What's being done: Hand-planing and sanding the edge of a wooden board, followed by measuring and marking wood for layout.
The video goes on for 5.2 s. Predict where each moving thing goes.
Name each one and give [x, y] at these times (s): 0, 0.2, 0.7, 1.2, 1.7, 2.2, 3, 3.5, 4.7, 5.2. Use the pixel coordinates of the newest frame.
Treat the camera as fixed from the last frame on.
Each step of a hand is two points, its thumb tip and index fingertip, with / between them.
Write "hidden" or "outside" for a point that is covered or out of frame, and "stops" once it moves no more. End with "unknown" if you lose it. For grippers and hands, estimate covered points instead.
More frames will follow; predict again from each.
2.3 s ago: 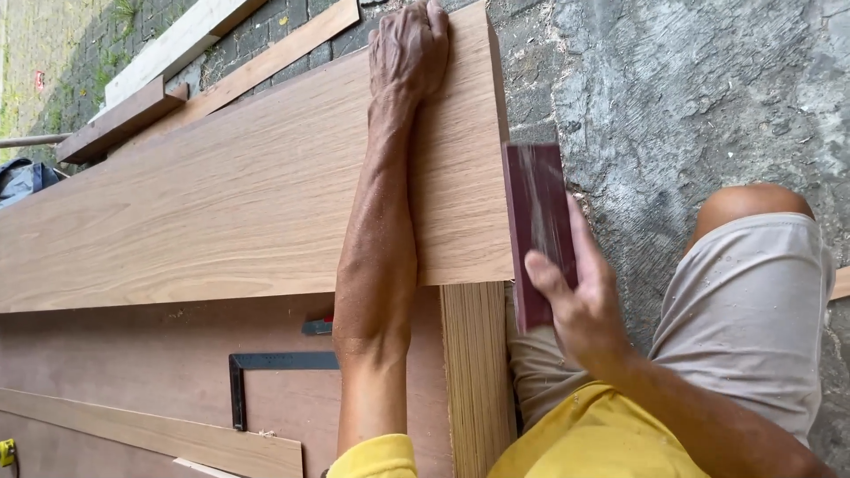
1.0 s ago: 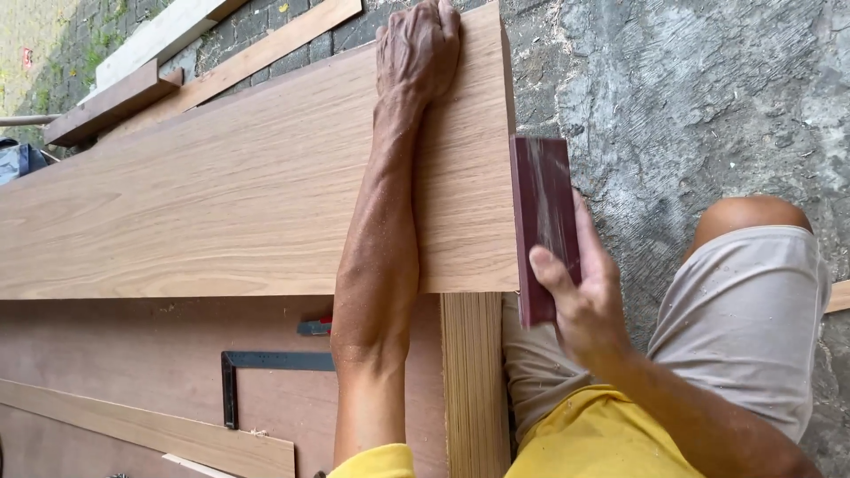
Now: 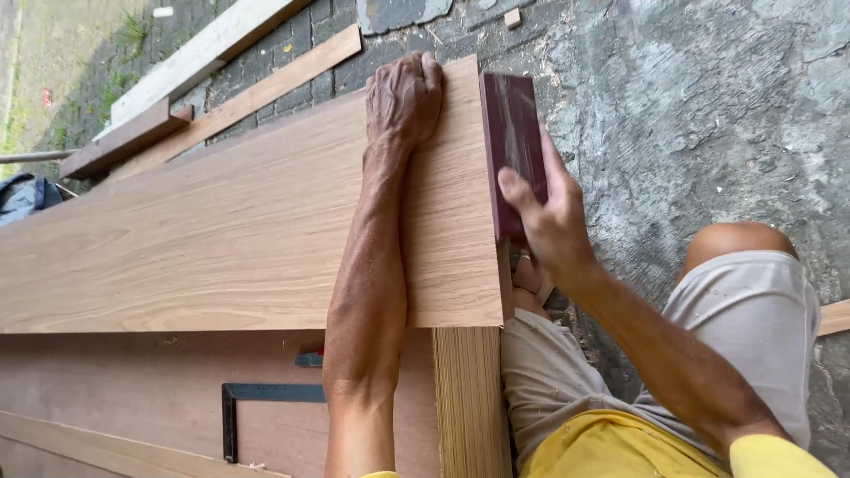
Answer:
maroon sanding block: [514, 153] [513, 156] [504, 99] [509, 140] [503, 97] [502, 88] [511, 149] [512, 144] [502, 117] [508, 148]
right hand: [503, 176]/[547, 128] [502, 173]/[547, 125] [493, 118]/[537, 78] [498, 153]/[536, 107] [494, 120]/[536, 82] [494, 104]/[540, 68] [500, 156]/[541, 111] [499, 153]/[535, 114] [498, 124]/[527, 83] [499, 153]/[530, 112]

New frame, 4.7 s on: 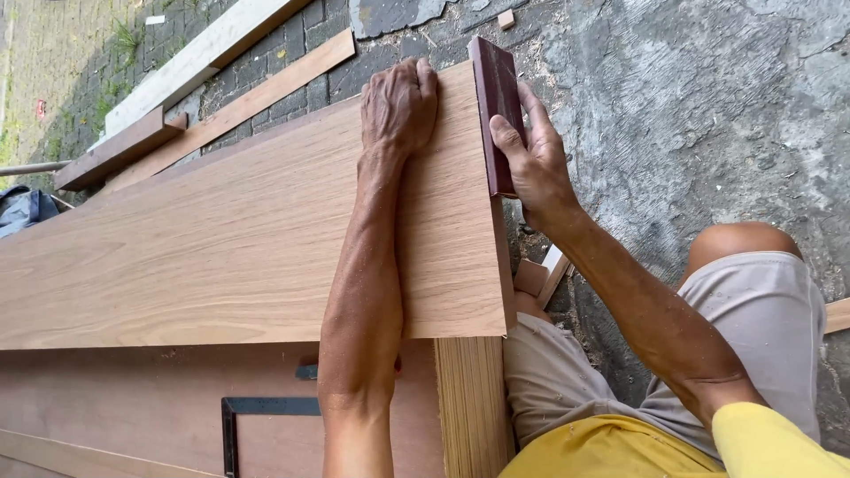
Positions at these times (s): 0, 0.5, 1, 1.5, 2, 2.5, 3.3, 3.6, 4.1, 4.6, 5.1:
maroon sanding block: [498, 114] [505, 146] [503, 120] [510, 157] [504, 122] [516, 172] [527, 260] [521, 227] [520, 221] [509, 144] [500, 86]
left hand: [423, 58]/[423, 93] [426, 58]/[423, 93] [424, 56]/[424, 93] [425, 59]/[426, 93] [426, 61]/[429, 93] [429, 56]/[429, 89] [432, 59]/[428, 74] [432, 61]/[428, 79] [430, 56]/[432, 86] stops
right hand: [495, 121]/[523, 79] [496, 151]/[527, 108] [488, 133]/[527, 87] [495, 161]/[534, 113] [487, 134]/[531, 91] [499, 190]/[541, 140] [510, 266]/[551, 203] [508, 244]/[549, 185] [499, 222]/[542, 164] [489, 147]/[532, 102] [487, 95]/[524, 58]

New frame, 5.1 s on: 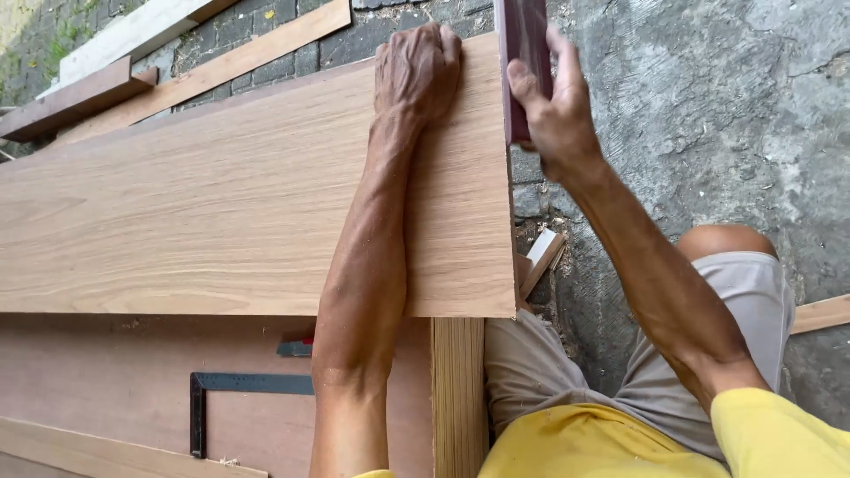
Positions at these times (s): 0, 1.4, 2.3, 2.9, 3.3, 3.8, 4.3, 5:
maroon sanding block: [523, 60] [545, 186] [546, 228] [580, 291] [653, 263] [625, 259] stops
right hand: [513, 67]/[550, 34] [540, 220]/[589, 145] [539, 251]/[586, 171] [577, 342]/[617, 266] [645, 293]/[682, 243] [618, 284]/[646, 239] stops

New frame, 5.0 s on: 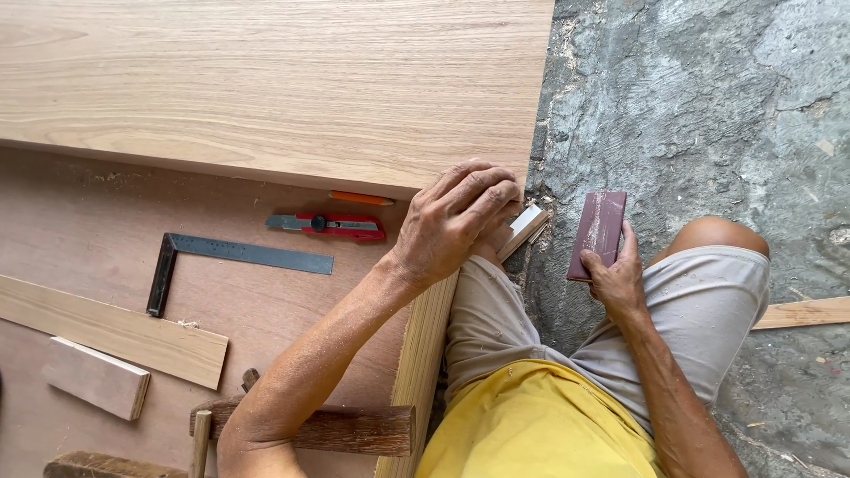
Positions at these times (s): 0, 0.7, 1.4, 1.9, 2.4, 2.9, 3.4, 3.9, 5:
maroon sanding block: [598, 235] [604, 305] [406, 356] [276, 378] stops
left hand: [516, 198]/[517, 187] [336, 200]/[318, 134] [147, 281]/[162, 265] [284, 332]/[267, 289] [385, 259]/[365, 204] [365, 276]/[358, 241] [307, 296]/[318, 249] [72, 470]/[41, 440] outside
right hand: [588, 251]/[623, 218] [616, 328]/[609, 299] [443, 381]/[428, 356] [360, 449]/[350, 388] outside/[360, 442] outside/[354, 462] outside/[343, 477] [390, 460]/[353, 419] [366, 397]/[352, 348]

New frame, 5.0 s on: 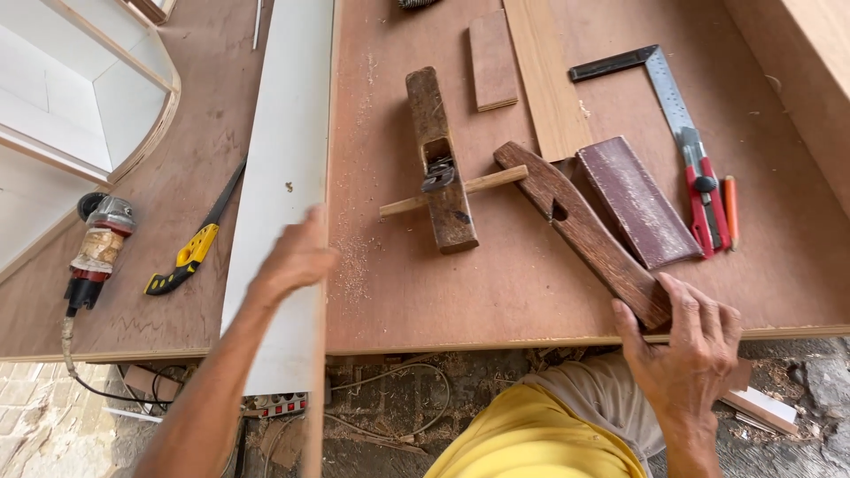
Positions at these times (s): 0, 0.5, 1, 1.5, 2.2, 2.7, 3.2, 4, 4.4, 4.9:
wide wood-grain veneer strip: [323, 219] [277, 193] [453, 147] [690, 86] [783, 126] [793, 131] [841, 130] [802, 147] outside outside
left hand: [326, 258]/[323, 211] [262, 152]/[236, 178] unknown
right hand: [617, 305]/[664, 276] [623, 305]/[668, 279] [677, 339]/[705, 314] [692, 318]/[750, 270] [729, 341]/[725, 332] [721, 354]/[749, 334] [766, 366]/[786, 361] [622, 412]/[638, 429] [614, 400]/[610, 382] outside

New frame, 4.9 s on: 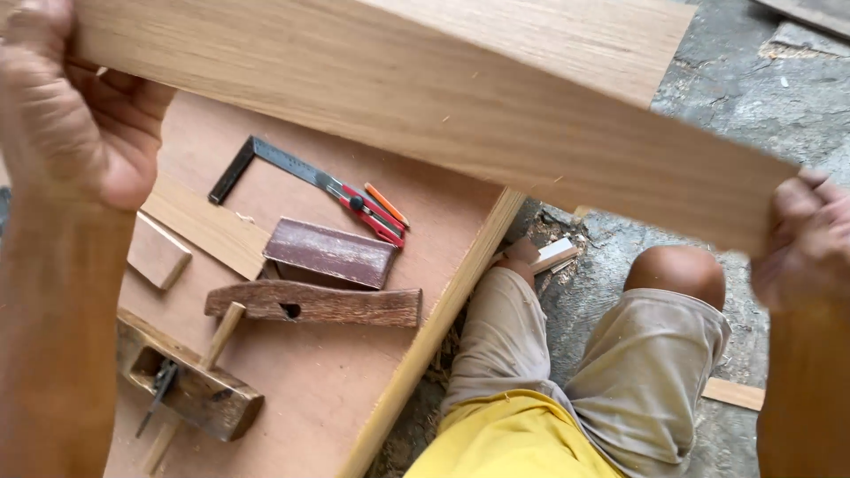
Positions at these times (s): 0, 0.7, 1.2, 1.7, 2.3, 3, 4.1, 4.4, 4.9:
wide wood-grain veneer strip: [345, 82] [522, 145] [598, 279] [652, 262] [600, 348] [567, 368] [535, 380] [533, 385] [545, 345]
left hand: outside [409, 243]/[343, 239] unknown
right hand: [783, 182]/[796, 187] outside [751, 15]/outside [729, 20]/[716, 2] [720, 19]/[709, 2] [711, 24]/outside unknown

